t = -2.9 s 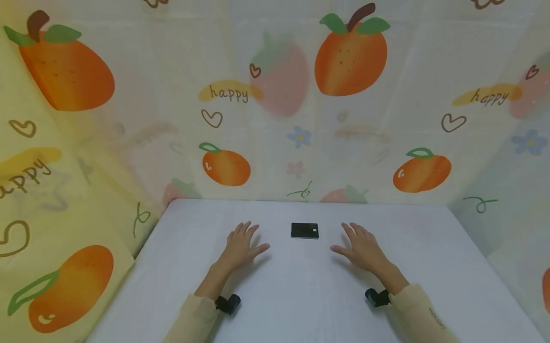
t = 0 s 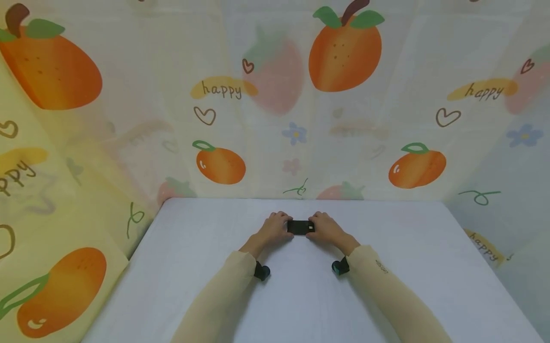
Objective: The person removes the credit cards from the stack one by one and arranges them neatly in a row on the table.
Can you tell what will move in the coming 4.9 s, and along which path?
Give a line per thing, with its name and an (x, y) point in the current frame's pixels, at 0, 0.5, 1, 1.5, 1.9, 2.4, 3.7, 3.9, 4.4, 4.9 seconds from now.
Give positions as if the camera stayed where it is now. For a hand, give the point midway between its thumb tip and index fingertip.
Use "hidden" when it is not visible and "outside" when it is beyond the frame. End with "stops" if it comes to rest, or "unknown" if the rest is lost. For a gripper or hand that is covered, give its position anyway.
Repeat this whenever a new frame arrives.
black credit card with chip: (301, 227) (301, 227) (300, 227) (301, 227) (301, 229) (295, 233) (258, 249) (251, 253) (234, 256) (222, 260)
left hand: (288, 227) (289, 227) (289, 227) (290, 227) (289, 228) (283, 233) (245, 250) (238, 254) (222, 256) (210, 260)
right hand: (303, 227) (303, 227) (302, 228) (303, 228) (302, 230) (297, 234) (261, 249) (255, 253) (239, 255) (227, 259)

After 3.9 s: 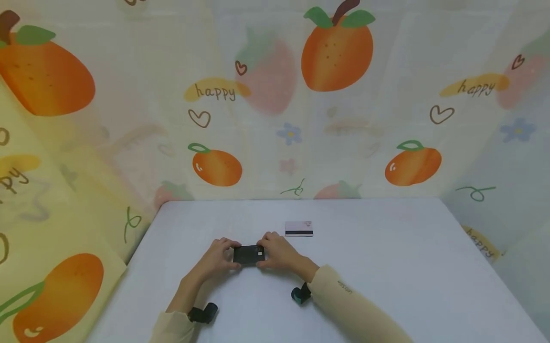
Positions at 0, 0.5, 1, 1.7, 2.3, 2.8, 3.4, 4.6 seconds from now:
black credit card with chip: (249, 254) (232, 257) (220, 262) (216, 262) (215, 263) (212, 265) stops
left hand: (236, 255) (220, 258) (208, 262) (203, 264) (202, 264) (199, 266) (199, 265) (234, 240)
right hand: (253, 254) (236, 257) (224, 261) (221, 261) (219, 263) (216, 265) (216, 264) (254, 245)

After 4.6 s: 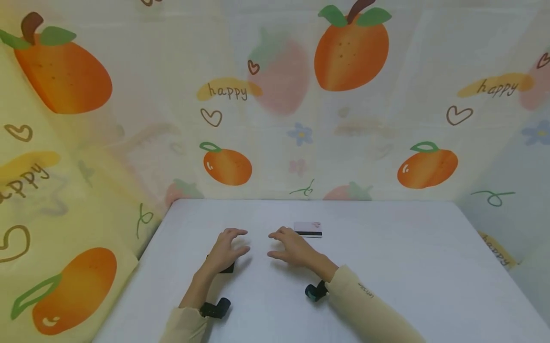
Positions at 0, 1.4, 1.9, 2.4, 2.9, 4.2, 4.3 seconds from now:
left hand: (243, 239) (287, 224) (294, 226) stops
right hand: (263, 245) (308, 225) (309, 228) stops

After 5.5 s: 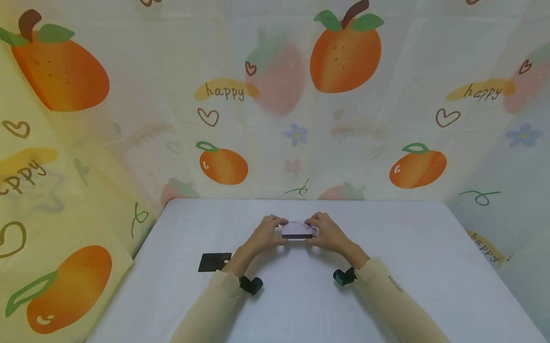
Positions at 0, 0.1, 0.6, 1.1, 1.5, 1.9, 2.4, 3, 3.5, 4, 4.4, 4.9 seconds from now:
pink card with black magnetic stripe: (297, 231) (297, 231) (293, 234) (287, 235) (280, 236) (273, 240) (264, 244) (255, 250) (250, 257) stops
left hand: (284, 231) (284, 231) (280, 235) (273, 236) (267, 238) (259, 242) (251, 246) (242, 253) (236, 258) (234, 260) stops
right hand: (300, 231) (300, 232) (296, 236) (290, 237) (283, 238) (276, 242) (267, 246) (258, 253) (253, 258) stops

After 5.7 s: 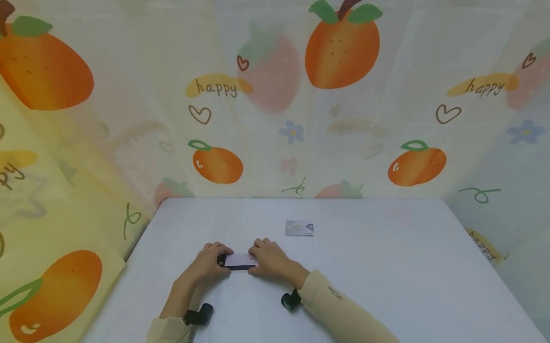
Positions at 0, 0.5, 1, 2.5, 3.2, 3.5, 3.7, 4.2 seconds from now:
left hand: (227, 262) (228, 261) (233, 244) (283, 226) stops
right hand: (244, 262) (243, 262) (253, 250) (298, 226) (302, 227) stops

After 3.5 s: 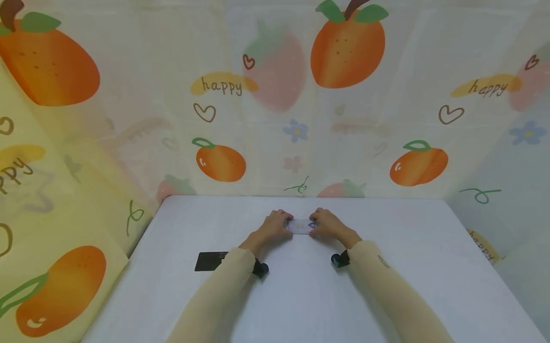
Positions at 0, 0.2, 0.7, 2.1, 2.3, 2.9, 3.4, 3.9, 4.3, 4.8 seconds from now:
pale lavender card with purple emblem: (301, 226) (301, 226) (301, 227) (301, 222) (301, 222) (300, 222) (299, 225) (297, 229) (295, 233) (293, 238)
left hand: (288, 225) (288, 225) (288, 226) (288, 221) (288, 221) (286, 222) (285, 225) (283, 228) (282, 232) (279, 237)
right hand: (304, 226) (305, 226) (305, 227) (303, 222) (303, 222) (301, 222) (301, 225) (299, 228) (298, 232) (295, 237)

